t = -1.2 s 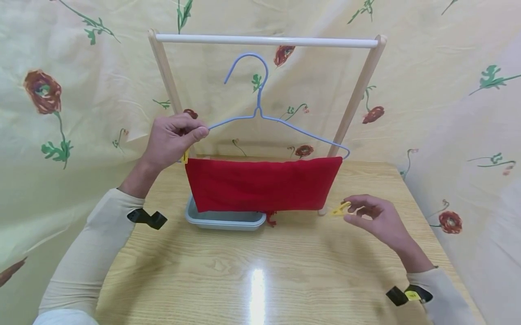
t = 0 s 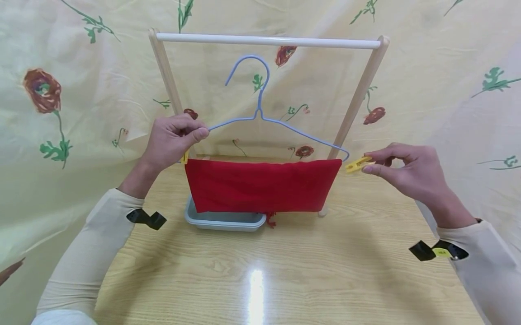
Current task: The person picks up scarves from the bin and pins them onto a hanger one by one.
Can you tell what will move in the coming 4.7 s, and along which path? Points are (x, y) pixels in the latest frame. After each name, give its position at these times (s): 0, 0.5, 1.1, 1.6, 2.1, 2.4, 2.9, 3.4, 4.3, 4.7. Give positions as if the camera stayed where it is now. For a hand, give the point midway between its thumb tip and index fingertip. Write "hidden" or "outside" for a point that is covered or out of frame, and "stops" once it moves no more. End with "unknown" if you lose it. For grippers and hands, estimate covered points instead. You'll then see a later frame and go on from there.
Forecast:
yellow clothespin: (358, 165) (351, 159) (346, 161) (343, 165) (343, 164) (343, 166) (343, 166) (344, 165) (341, 164) (339, 167)
right hand: (378, 165) (370, 157) (363, 159) (355, 165) (352, 165) (354, 167) (358, 163) (362, 148) (315, 138) (307, 143)

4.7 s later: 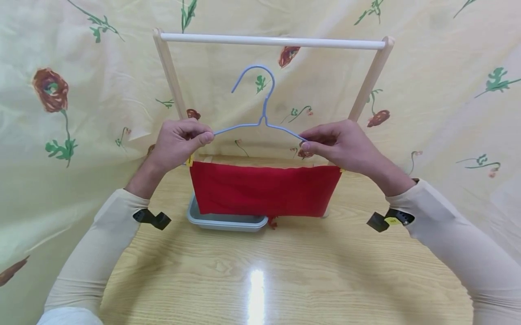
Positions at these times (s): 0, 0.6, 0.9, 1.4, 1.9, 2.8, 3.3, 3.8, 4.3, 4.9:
blue wire hanger: (264, 120) (267, 116) (270, 116) (278, 111) (290, 105) (306, 104) (320, 101) (335, 87) (327, 67) (305, 56)
red scarf: (265, 190) (267, 187) (270, 190) (273, 189) (282, 182) (294, 183) (304, 183) (323, 176) (318, 159) (300, 149)
yellow clothespin: (342, 170) hidden hidden hidden hidden hidden hidden (413, 167) (407, 149) (378, 140)
yellow clothespin: (190, 161) (192, 158) (194, 158) (197, 155) (209, 138) (222, 137) (233, 133) (249, 122) (247, 104) (238, 88)
left hand: (221, 137) (223, 135) (227, 134) (229, 129) (185, 95) (197, 129) stops
right hand: (310, 144) (314, 140) (318, 139) (324, 135) (335, 130) (351, 131) (367, 129) (383, 116) (373, 96) (345, 85)

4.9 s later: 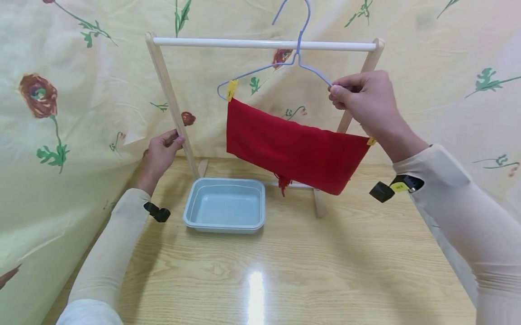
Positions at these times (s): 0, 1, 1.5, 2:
blue wire hanger: (297, 59) (281, 81) (279, 87) (279, 88)
red scarf: (295, 151) (285, 158) (282, 161) (280, 157)
yellow clothespin: (371, 141) (349, 152) (345, 156) (344, 156)
yellow clothespin: (232, 90) (228, 106) (226, 110) (230, 106)
right hand: (338, 87) (318, 105) (316, 111) (313, 114)

